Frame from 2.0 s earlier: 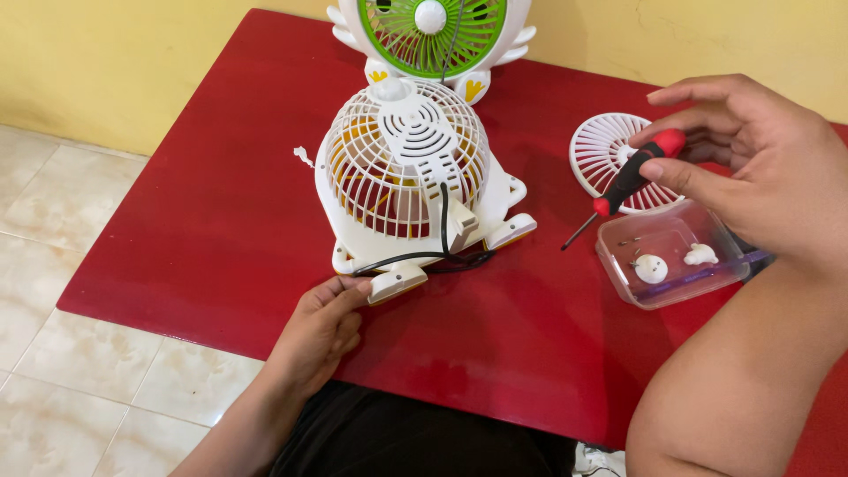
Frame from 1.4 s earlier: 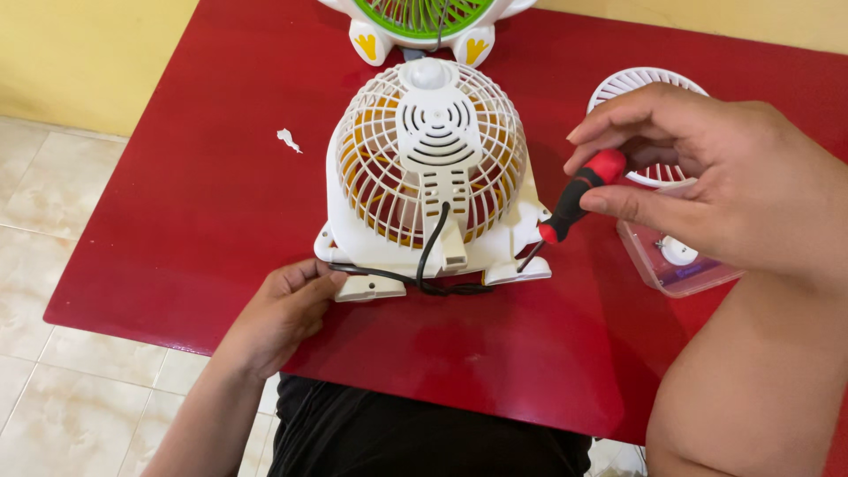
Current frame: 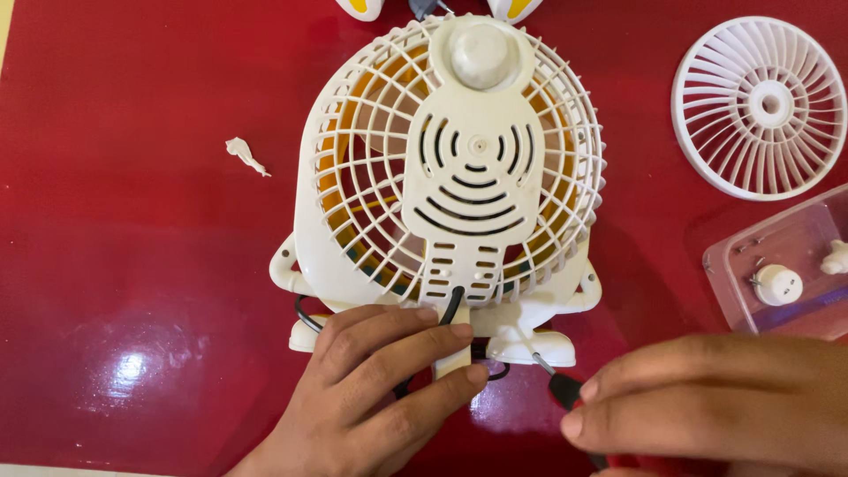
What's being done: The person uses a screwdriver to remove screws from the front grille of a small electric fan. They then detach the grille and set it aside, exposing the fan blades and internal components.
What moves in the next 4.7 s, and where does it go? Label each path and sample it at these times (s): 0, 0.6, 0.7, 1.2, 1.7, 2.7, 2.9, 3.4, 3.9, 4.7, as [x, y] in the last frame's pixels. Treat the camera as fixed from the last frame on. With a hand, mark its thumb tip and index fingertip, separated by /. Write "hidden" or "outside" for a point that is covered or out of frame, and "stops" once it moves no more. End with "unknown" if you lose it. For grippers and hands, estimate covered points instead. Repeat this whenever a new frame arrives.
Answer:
red and black screwdriver: [567, 392] outside outside hidden hidden hidden hidden hidden hidden hidden
left hand: [464, 382]/[480, 368] outside outside unknown
right hand: [623, 462]/[598, 418] outside outside outside/[804, 404] outside outside/[781, 228] outside/[810, 176] [824, 295]/[593, 243] outside/[816, 152] outside/[517, 467]

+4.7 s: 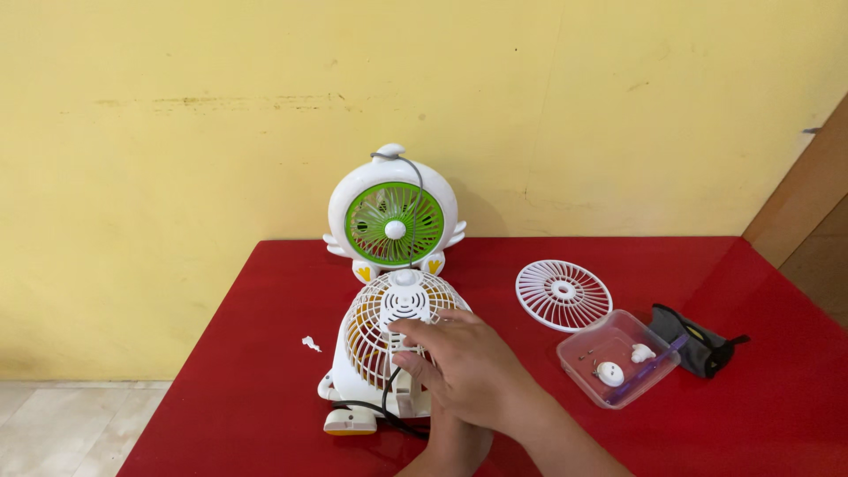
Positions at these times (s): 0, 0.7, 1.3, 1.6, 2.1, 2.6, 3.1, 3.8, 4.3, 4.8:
left hand: [495, 387]/[486, 354] [441, 400]/[442, 358] [473, 371]/[470, 327] [455, 374]/[475, 383] [472, 393]/[457, 368] [475, 392]/[470, 364] [480, 395]/[475, 371] [489, 398]/[480, 370] [444, 430]/[440, 403] [405, 414]/[387, 371]
right hand: [399, 359]/[395, 329] [383, 386]/[384, 327] [393, 404]/[375, 335] [415, 366]/[396, 331] [443, 364]/[457, 319] [470, 358]/[456, 352] [462, 361]/[447, 334] [470, 362]/[460, 357] [452, 367]/[461, 348] [440, 381]/[458, 341]

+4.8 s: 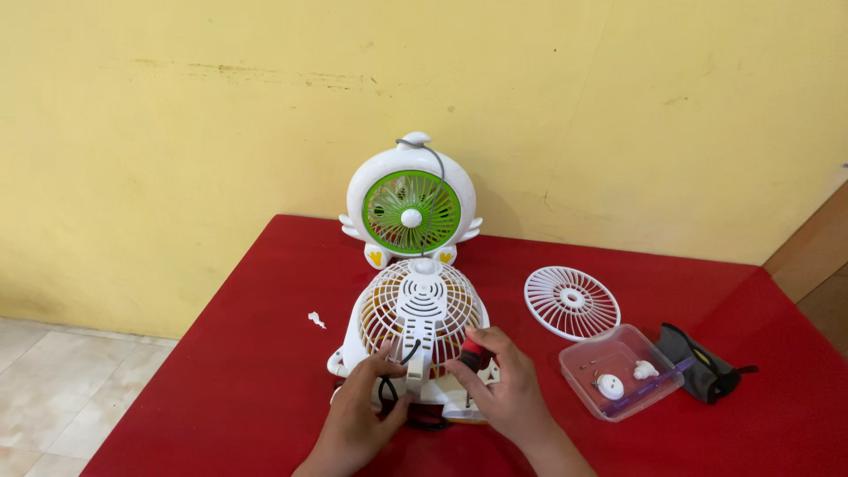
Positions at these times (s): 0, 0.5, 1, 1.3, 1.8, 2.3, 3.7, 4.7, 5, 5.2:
red and black screwdriver: [473, 358] [480, 364] [484, 361] [474, 366] [423, 367] [431, 375] [418, 373] [416, 381] [414, 378] [418, 383]
white and yellow fan: [419, 334] [419, 334] [419, 334] [432, 314] [437, 317] [412, 307] [438, 325] stops
left hand: [408, 396]/[395, 353] [382, 372]/[393, 352] [427, 367]/[405, 319] [430, 359]/[421, 317] [397, 354]/[414, 311] [389, 349]/[397, 310] [418, 392]/[421, 338] [416, 404]/[423, 347] stops
right hand: [448, 369]/[470, 331] [484, 363]/[477, 333] [459, 369]/[485, 331] [449, 376]/[486, 333] [422, 387]/[439, 328] [420, 403]/[434, 348] [414, 419]/[417, 378] [426, 412]/[410, 390] [411, 416]/[409, 383] [419, 416]/[416, 395]

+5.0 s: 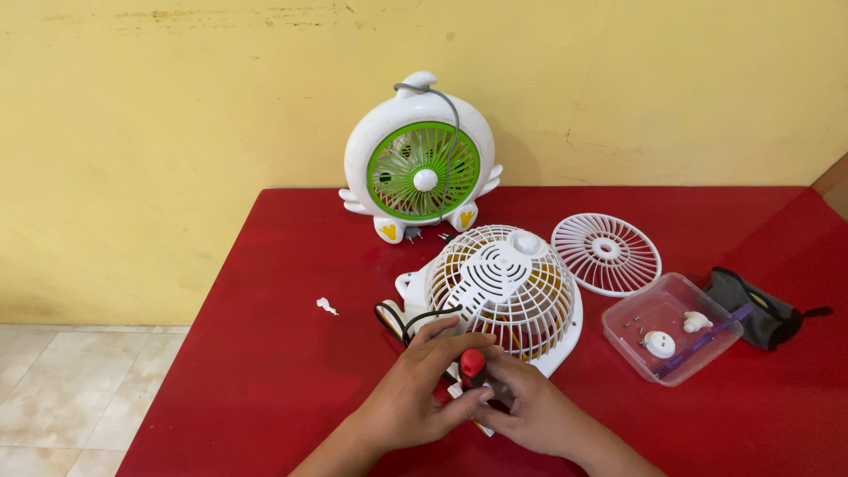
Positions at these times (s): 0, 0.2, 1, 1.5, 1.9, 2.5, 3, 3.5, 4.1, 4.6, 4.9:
left hand: [487, 400]/[487, 343] [488, 403]/[490, 346] [483, 400]/[486, 345] [482, 396]/[478, 343] [481, 394]/[475, 347] [483, 389]/[475, 352] [479, 388]/[479, 346] [493, 387]/[484, 331] [474, 389]/[482, 328] [493, 399]/[481, 334] [473, 398]/[483, 335]
right hand: [471, 408]/[462, 371] [476, 404]/[469, 381] [475, 401]/[466, 363] [473, 410]/[469, 338] [476, 397]/[464, 359] [468, 410]/[457, 369] [473, 393]/[458, 343] [475, 409]/[459, 370] [475, 393]/[469, 379] [475, 418]/[484, 349] [485, 395]/[488, 354]

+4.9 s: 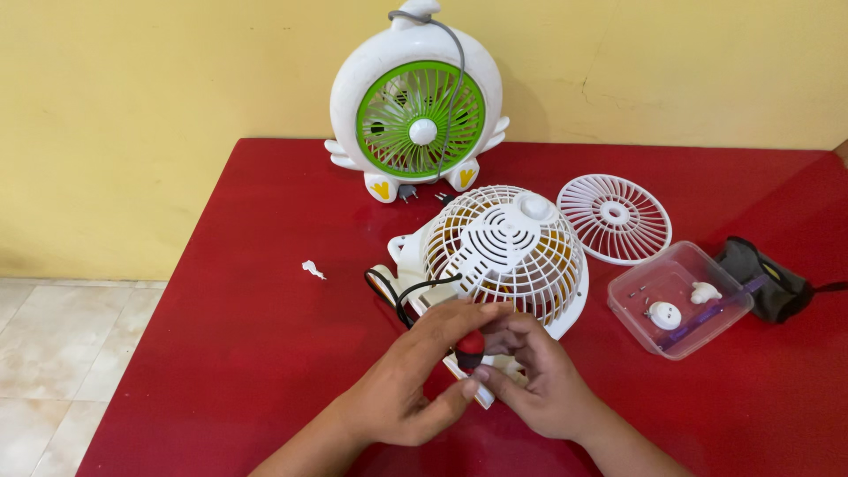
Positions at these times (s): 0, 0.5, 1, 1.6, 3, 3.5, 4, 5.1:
red and black screwdriver: [469, 352] [486, 340] [475, 350] [479, 349] [700, 236] [677, 241] [687, 236] [565, 319]
left hand: [471, 388]/[484, 319] [483, 368]/[495, 325] [485, 371]/[491, 320] [487, 375]/[489, 315] [463, 325]/[478, 292] [462, 329]/[475, 293] [454, 315]/[468, 278] [459, 309]/[471, 273]
right hand: [481, 374]/[485, 332] [495, 361]/[484, 322] [486, 378]/[501, 325] [483, 370]/[482, 322] [667, 249]/[724, 228] [659, 257]/[694, 221] [657, 248]/[704, 216] [582, 331]/[571, 297]

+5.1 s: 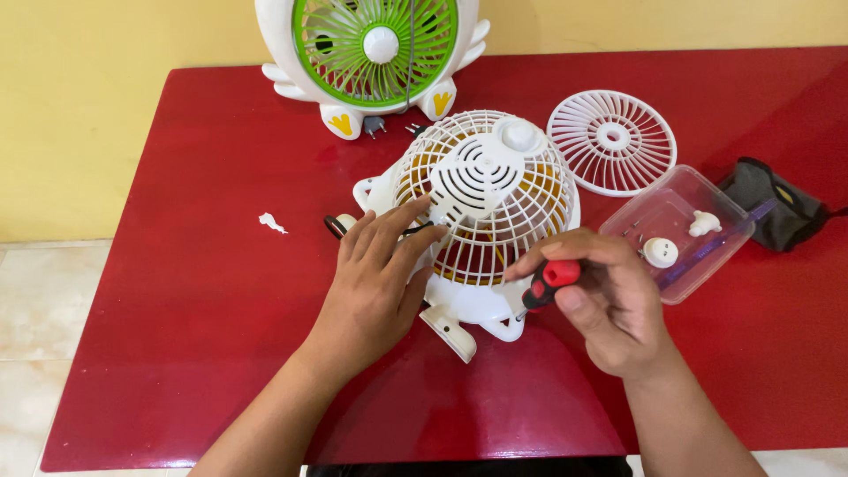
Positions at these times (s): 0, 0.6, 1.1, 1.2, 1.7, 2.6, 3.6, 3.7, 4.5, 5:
red and black screwdriver: [547, 285] [552, 330] [536, 333] [529, 332] [533, 329] [542, 315] [553, 298] [554, 295] [533, 310] [528, 308]
left hand: [426, 270]/[438, 229] [436, 280]/[438, 249] [458, 284]/[460, 264] [468, 285]/[473, 254] [507, 329]/[498, 243] [524, 321]/[493, 258] [541, 334]/[531, 257] [541, 335]/[528, 260] [543, 349]/[537, 306] [547, 347]/[532, 318]
right hand: [567, 300]/[556, 258] [584, 311]/[529, 314] [554, 280]/[509, 307] [537, 280]/[503, 317] [560, 310]/[528, 284] [560, 294]/[514, 303] [575, 276]/[556, 269] [556, 285]/[547, 271] [534, 325]/[525, 293] [532, 307]/[531, 284]

